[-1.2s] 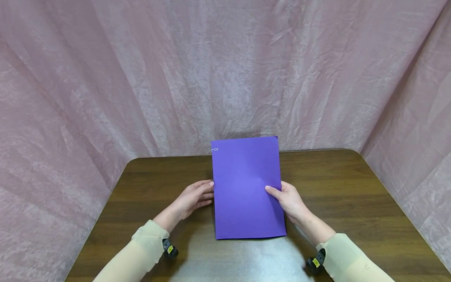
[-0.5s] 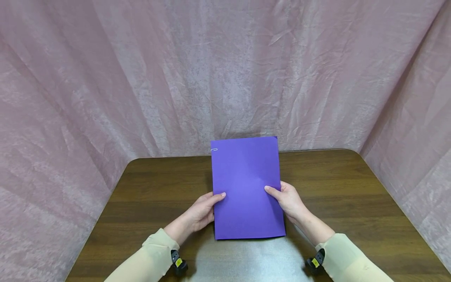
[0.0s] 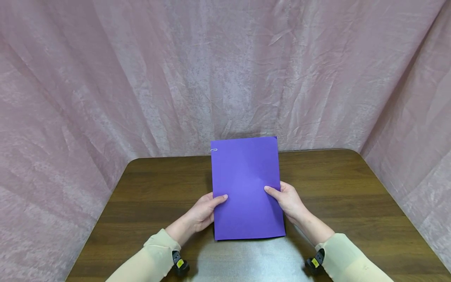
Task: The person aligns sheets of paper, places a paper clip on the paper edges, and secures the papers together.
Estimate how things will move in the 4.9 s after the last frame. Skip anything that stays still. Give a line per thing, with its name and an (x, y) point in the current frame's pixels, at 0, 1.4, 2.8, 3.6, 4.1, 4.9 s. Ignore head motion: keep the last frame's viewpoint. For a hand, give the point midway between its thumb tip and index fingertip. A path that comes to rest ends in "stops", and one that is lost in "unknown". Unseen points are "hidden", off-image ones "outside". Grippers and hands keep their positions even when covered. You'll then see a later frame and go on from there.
left hand: (227, 195) (226, 197) (222, 194) (219, 198) stops
right hand: (261, 186) (263, 187) (273, 186) stops

